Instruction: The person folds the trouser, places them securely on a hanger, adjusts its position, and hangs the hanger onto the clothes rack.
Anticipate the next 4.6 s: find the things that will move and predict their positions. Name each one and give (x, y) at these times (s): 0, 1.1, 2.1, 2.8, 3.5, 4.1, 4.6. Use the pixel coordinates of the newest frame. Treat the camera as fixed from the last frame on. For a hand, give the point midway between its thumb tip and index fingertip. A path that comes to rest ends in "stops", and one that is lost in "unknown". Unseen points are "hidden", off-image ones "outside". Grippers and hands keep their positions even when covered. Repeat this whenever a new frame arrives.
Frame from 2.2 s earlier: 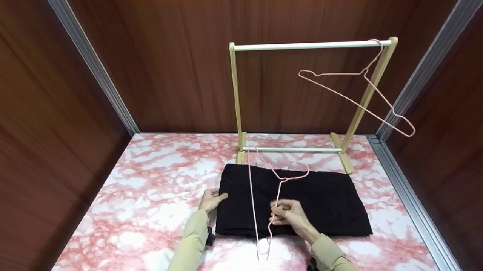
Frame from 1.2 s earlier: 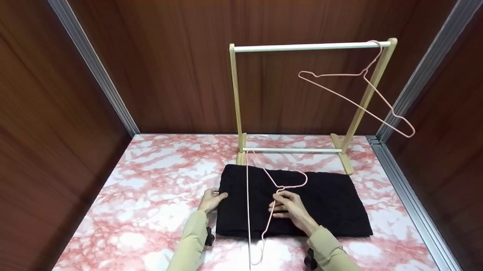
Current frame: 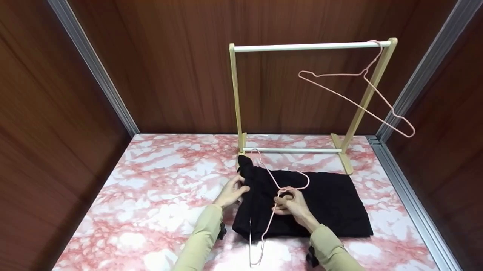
black trousers: (311, 199) (323, 206) (324, 206) (317, 207) stops
pink wire hanger: (281, 190) (291, 191) (291, 193) (285, 195) stops
left hand: (252, 184) (277, 188) (277, 193) (272, 196) (274, 208) stops
right hand: (280, 195) (288, 195) (290, 196) (282, 200) stops

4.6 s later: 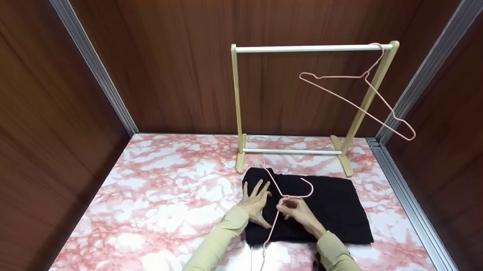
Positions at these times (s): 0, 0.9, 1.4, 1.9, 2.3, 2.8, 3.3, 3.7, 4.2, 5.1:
black trousers: (317, 209) (317, 208) (309, 206) (309, 206) (308, 207) (307, 205) (307, 205) (307, 205) (309, 203) (276, 198)
pink wire hanger: (283, 197) (282, 196) (271, 192) (244, 186) (242, 187) (236, 180) (232, 180) (230, 181) stops
left hand: (274, 209) (272, 194) (255, 181) (248, 185) (243, 185) (240, 180) (237, 178) (234, 178) stops
right hand: (281, 204) (281, 199) (275, 192) (264, 201) (274, 196) (272, 188) (269, 187) (270, 186) (268, 178) (278, 165)

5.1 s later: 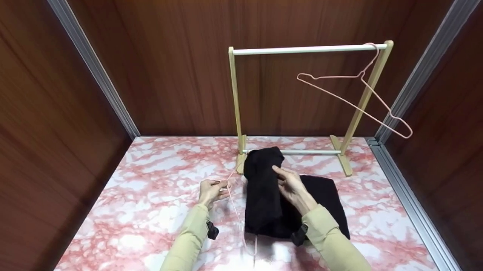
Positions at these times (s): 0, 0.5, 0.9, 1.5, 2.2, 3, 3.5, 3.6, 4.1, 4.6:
black trousers: (275, 197) (286, 199) (289, 200) (293, 199) (290, 205) (286, 207) (284, 207) (283, 206) (285, 200) (285, 194)
pink wire hanger: (228, 182) (229, 186) (228, 187) (230, 185) (230, 188) (224, 189) (221, 190) (221, 190) (223, 188) (227, 186)
right hand: (277, 165) (295, 174) (300, 178) (310, 178) (304, 192) (300, 188) (293, 188) (293, 187) (294, 173) (294, 163)

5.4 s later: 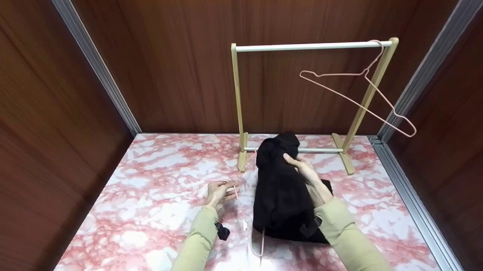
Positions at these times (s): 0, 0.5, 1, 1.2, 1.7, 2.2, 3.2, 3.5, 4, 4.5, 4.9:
black trousers: (287, 190) (287, 189) (287, 194) (288, 197) (284, 201) (284, 203) (281, 201) (278, 200) (273, 197) (290, 190) (292, 191)
pink wire hanger: (235, 185) (231, 187) (224, 188) (225, 188) (224, 187) (223, 188) stops
left hand: (239, 180) (235, 182) (227, 182) (228, 182) (227, 182) stops
right hand: (288, 153) (293, 152) (312, 167) (316, 175) (312, 187) (312, 202) (294, 190) unknown

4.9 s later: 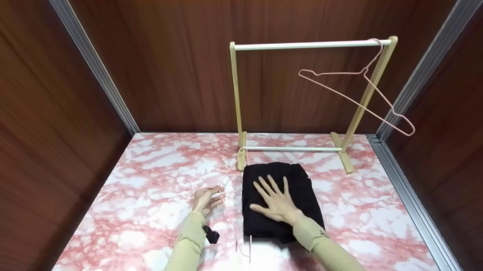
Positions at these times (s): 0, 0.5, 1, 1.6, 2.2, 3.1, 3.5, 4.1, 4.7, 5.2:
black trousers: (291, 190) (294, 195) (292, 195) (287, 195) (289, 190) (285, 196) (290, 193) (270, 178) (278, 160) (280, 152)
pink wire hanger: (220, 190) (220, 189) (220, 186) (225, 181) (230, 171) (247, 150) (260, 138) (272, 118) (278, 103) (282, 86)
left hand: (225, 185) (224, 184) (224, 181) (227, 175) (234, 166) (251, 145) (264, 132) (279, 116) (283, 101) (285, 85)
right hand: (257, 191) (257, 182) (256, 180) (242, 187) (241, 186) (255, 169) (267, 154) (282, 141) (289, 127) (292, 111)

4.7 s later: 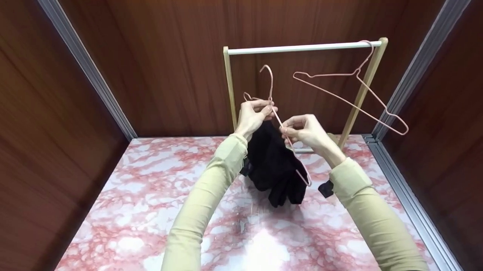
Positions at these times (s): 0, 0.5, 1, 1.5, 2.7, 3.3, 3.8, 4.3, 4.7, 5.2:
black trousers: (273, 163) (275, 154) (273, 140) (270, 140) (272, 146) (274, 142) (270, 136) stops
pink wire hanger: (272, 105) (275, 89) (271, 75) (269, 74) (268, 81) stops
left hand: (277, 103) (278, 88) (274, 76) (271, 69) (268, 78) (266, 85) (259, 93) (250, 103) (248, 117) (241, 136)
right hand: (284, 129) (285, 113) (279, 99) (277, 95) (280, 102) (288, 105) (293, 108) (304, 112) (308, 121) (314, 143)

